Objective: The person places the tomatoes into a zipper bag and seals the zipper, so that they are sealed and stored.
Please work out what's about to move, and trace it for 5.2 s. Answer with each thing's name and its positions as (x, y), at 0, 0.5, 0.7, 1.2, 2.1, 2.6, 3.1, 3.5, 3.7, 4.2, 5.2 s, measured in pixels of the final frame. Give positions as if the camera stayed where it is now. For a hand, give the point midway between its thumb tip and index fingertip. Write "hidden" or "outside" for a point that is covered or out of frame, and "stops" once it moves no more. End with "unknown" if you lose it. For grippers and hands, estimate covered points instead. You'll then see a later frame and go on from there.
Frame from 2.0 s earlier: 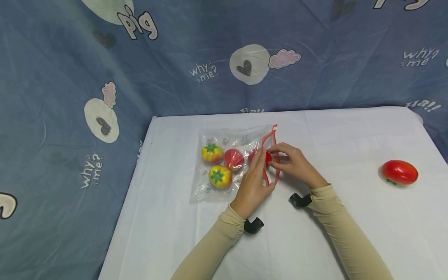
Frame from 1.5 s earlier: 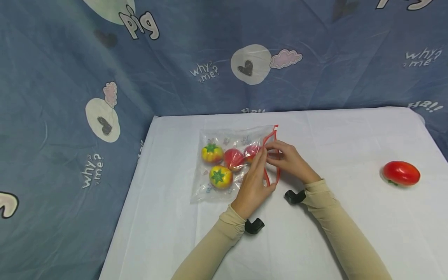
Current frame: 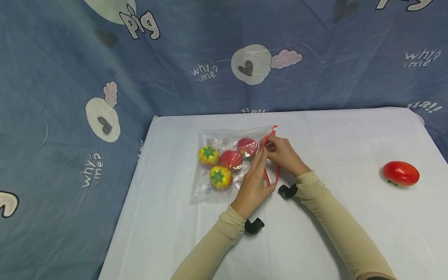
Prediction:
dark red tomato: (247, 148) (243, 145) (241, 144) (236, 142) stops
right hand: (255, 149) (254, 150) (253, 150) (251, 153) (252, 155) (254, 154) (261, 153) (272, 151) (278, 150) (299, 149) (344, 150)

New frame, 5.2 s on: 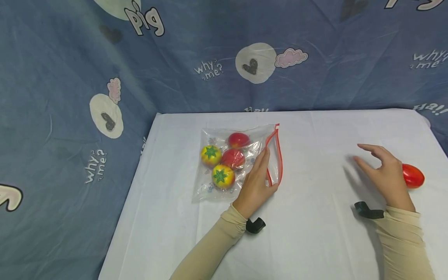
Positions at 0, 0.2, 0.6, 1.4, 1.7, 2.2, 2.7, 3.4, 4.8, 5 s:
bright red oval tomato: (410, 176) (410, 176) (410, 176) (405, 174) (405, 174) (388, 170) (376, 168) (360, 167) (322, 162) (316, 161)
right hand: (348, 151) (357, 152) (375, 156) (400, 170) (400, 171) (383, 166) (370, 164) (355, 164) (318, 160) (311, 159)

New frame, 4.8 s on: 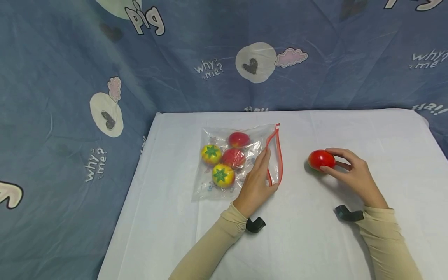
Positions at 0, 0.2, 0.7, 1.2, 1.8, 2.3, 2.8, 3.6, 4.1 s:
bright red oval tomato: (322, 160) (316, 159) (306, 158) (296, 157) (287, 156) (280, 156) (275, 158) (266, 158) (256, 155)
right hand: (317, 159) (311, 158) (300, 157) (291, 156) (280, 155) (273, 156) (267, 159) (267, 158) (261, 155)

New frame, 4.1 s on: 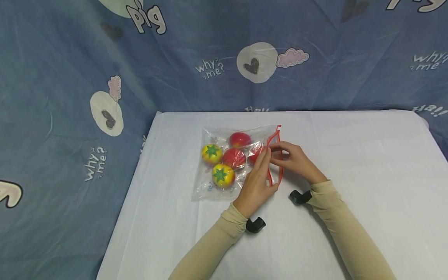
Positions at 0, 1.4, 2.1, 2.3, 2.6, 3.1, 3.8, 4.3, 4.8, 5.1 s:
bright red oval tomato: (257, 156) (250, 147) (248, 144) (248, 144) (248, 145) (254, 146) stops
right hand: (261, 155) (256, 148) (254, 146) (254, 145) (255, 145) (256, 146) (263, 157) (269, 167) (273, 181) (275, 189)

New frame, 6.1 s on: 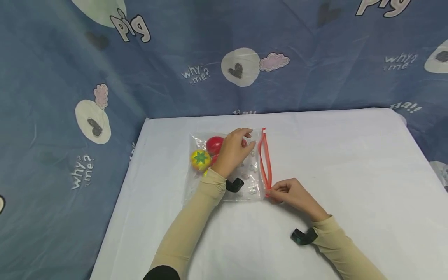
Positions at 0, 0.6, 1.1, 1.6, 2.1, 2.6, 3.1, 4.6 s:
clear zipper bag with red seal: (227, 166) (228, 166) (228, 166) (228, 166) (229, 166) (230, 163) (242, 168) (259, 174)
dark red tomato: (216, 145) (216, 145) (216, 145) (216, 145) (216, 145) (207, 146) (215, 166) (235, 188)
bright red oval tomato: (243, 144) (243, 144) (243, 144) (243, 144) (243, 144) (238, 145) (233, 149) (239, 163)
left hand: (247, 137) (250, 128) (251, 128) (255, 129) (253, 128) (244, 121) (227, 118) (207, 135)
right hand: (261, 195) (261, 195) (261, 195) (261, 195) (263, 195) (268, 192) (286, 164) (289, 129)

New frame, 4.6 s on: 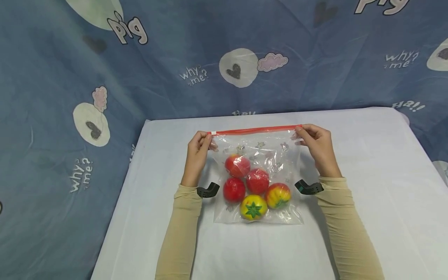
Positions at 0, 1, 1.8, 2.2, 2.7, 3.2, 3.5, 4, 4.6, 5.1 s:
right hand: (288, 129) (289, 129) (289, 130) (291, 128) (295, 124) (293, 122) (286, 118) (262, 118) (230, 128) (215, 130)

